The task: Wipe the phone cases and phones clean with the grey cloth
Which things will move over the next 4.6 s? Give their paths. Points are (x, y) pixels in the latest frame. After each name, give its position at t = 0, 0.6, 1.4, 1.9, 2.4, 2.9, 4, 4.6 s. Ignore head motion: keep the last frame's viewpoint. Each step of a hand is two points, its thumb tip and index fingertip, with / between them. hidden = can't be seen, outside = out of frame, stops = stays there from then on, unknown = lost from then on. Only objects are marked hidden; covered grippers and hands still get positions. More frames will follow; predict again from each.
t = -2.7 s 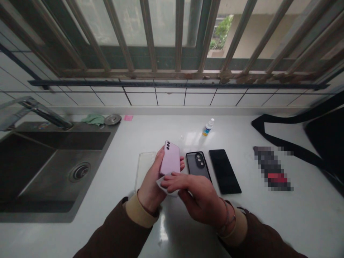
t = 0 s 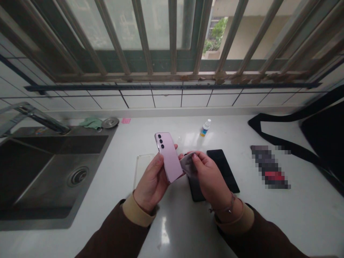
pink phone with black screen: (169, 157) (172, 158) (178, 162) (178, 164) (179, 165) (187, 179) (138, 171) (146, 166)
grey cloth: (189, 164) (187, 162) (189, 160) (189, 161) (190, 160) (192, 159) (190, 175) (187, 175)
left hand: (163, 153)/(172, 147) (170, 156)/(175, 148) (175, 161)/(181, 152) (176, 162)/(184, 155) (178, 163)/(183, 156) (192, 181)/(190, 167) (146, 172)/(129, 177) (156, 168)/(142, 174)
right hand: (192, 152)/(187, 155) (188, 155)/(183, 155) (192, 151)/(188, 153) (190, 153)/(186, 154) (193, 151)/(190, 153) (194, 151)/(192, 152) (202, 177)/(192, 172) (195, 175)/(187, 173)

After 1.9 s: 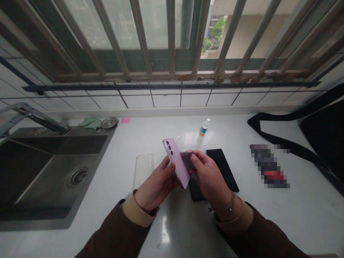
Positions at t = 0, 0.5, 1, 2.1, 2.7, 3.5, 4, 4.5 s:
pink phone with black screen: (176, 163) (178, 165) (186, 179) (136, 171) (145, 166) (157, 165) (158, 165) (155, 170)
grey cloth: (188, 161) (189, 160) (191, 159) (189, 175) (185, 175) (178, 192) (181, 191) (198, 153)
black-rimmed translucent phone case: (195, 186) (195, 186) (195, 186) (195, 186) (195, 186) (195, 186) (195, 186) (199, 175)
left hand: (175, 162)/(183, 155) (177, 163)/(182, 156) (190, 181)/(189, 167) (145, 173)/(127, 178) (154, 168)/(141, 174) (166, 170)/(151, 170) (168, 169)/(151, 169) (189, 171)/(188, 174)
right hand: (189, 153)/(185, 154) (192, 150)/(189, 153) (193, 150)/(191, 152) (201, 177)/(190, 172) (193, 174)/(185, 173) (185, 192)/(176, 190) (192, 192)/(181, 189) (208, 145)/(202, 144)

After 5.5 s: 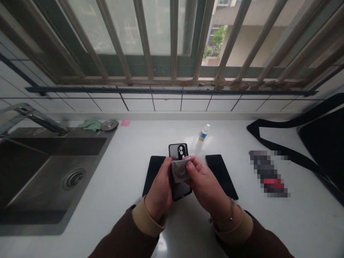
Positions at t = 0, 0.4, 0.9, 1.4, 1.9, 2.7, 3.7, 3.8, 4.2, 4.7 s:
grey cloth: (181, 170) (205, 152) (182, 156) (162, 182) (197, 153) (191, 161) (195, 152) (196, 155) (165, 180) (188, 158)
black-rimmed translucent phone case: (181, 173) (182, 180) (184, 188) (161, 168) (171, 175) (165, 173) (169, 174) (171, 175) (156, 167) (168, 173)
left hand: (173, 157)/(183, 159) (170, 157)/(187, 161) (176, 159)/(188, 154) (149, 150)/(160, 144) (162, 153)/(178, 151) (157, 152)/(176, 155) (158, 152)/(171, 148) (161, 153)/(172, 147) (146, 152)/(165, 148) (156, 152)/(166, 145)
right hand: (186, 161)/(182, 162) (205, 154)/(201, 150) (183, 170)/(173, 165) (169, 198)/(160, 200) (199, 164)/(194, 157) (199, 162)/(192, 158) (201, 162)/(196, 155) (198, 165)/(192, 158) (173, 186)/(164, 187) (196, 164)/(189, 157)

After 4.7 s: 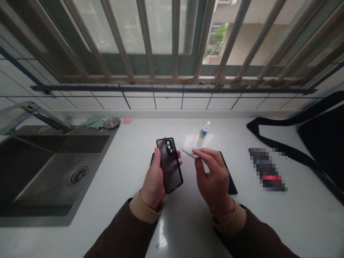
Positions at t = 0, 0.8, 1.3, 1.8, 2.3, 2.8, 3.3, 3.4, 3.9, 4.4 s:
grey cloth: (189, 153) (176, 159) (171, 174) (204, 149) (171, 178) (185, 154) (184, 156) (183, 156) (178, 160) (179, 159)
black-rimmed translucent phone case: (170, 166) (174, 167) (160, 158) (177, 169) (169, 166) (186, 182) (182, 176) (182, 176) (176, 172) (179, 174)
left hand: (158, 148)/(167, 141) (163, 150)/(168, 142) (149, 152)/(150, 139) (162, 150)/(180, 149) (158, 149)/(174, 148) (178, 157)/(191, 155) (176, 154)/(184, 152) (174, 154)/(181, 150) (166, 150)/(173, 143) (170, 152)/(178, 147)
right hand: (197, 159)/(190, 152) (186, 165)/(176, 160) (175, 177)/(170, 181) (207, 154)/(202, 148) (177, 178)/(170, 177) (189, 159)/(183, 156) (187, 162)/(182, 160) (186, 162)/(181, 162) (182, 167)/(174, 164) (185, 165)/(176, 163)

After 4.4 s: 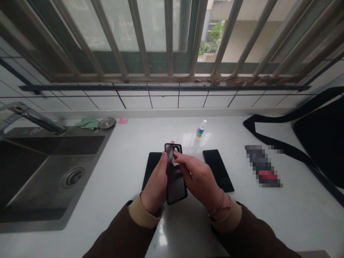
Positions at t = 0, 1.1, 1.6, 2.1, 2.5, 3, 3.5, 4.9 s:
grey cloth: (175, 158) (194, 149) (164, 173) (194, 154) (166, 174) (184, 154) (194, 151) (219, 205)
black-rimmed translucent phone case: (175, 174) (175, 175) (161, 166) (164, 168) (168, 169) (161, 165) (169, 175) (185, 174)
left hand: (166, 151)/(175, 146) (165, 151)/(181, 152) (149, 149)/(159, 142) (150, 147)/(161, 141) (157, 149)/(167, 143) (144, 148)/(156, 140) (161, 149)/(178, 151) (197, 155)/(187, 152)
right hand: (181, 164)/(172, 163) (199, 151)/(194, 146) (172, 186)/(161, 186) (202, 152)/(197, 148) (171, 186)/(161, 186) (189, 162)/(181, 158) (200, 153)/(195, 150) (225, 203)/(220, 206)

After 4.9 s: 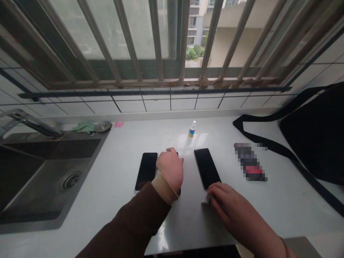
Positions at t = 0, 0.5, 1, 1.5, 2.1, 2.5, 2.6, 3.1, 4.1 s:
grey cloth: (207, 200) (211, 199) (209, 192) (199, 149) (166, 176) (166, 155) (165, 170) (166, 164) (170, 173)
black-rimmed translucent phone case: (172, 171) (170, 163) (170, 163) hidden hidden hidden hidden hidden hidden
black phone: (207, 168) (210, 171) (205, 170) (165, 173) (150, 170) (150, 175) (145, 171) (140, 174) (141, 176)
left hand: (188, 155)/(179, 152) (206, 148)/(199, 151) (203, 150)/(204, 147) (163, 148)/(182, 153) (158, 149)/(177, 153) (159, 149)/(174, 148) (155, 149)/(173, 149) stops
right hand: (212, 197)/(208, 201) (218, 193)/(214, 196) (215, 189)/(210, 191) (201, 152)/(196, 151) (164, 206)/(158, 184) (162, 186)/(158, 163) (161, 206)/(157, 176) (159, 207)/(158, 171) (168, 215)/(162, 179)

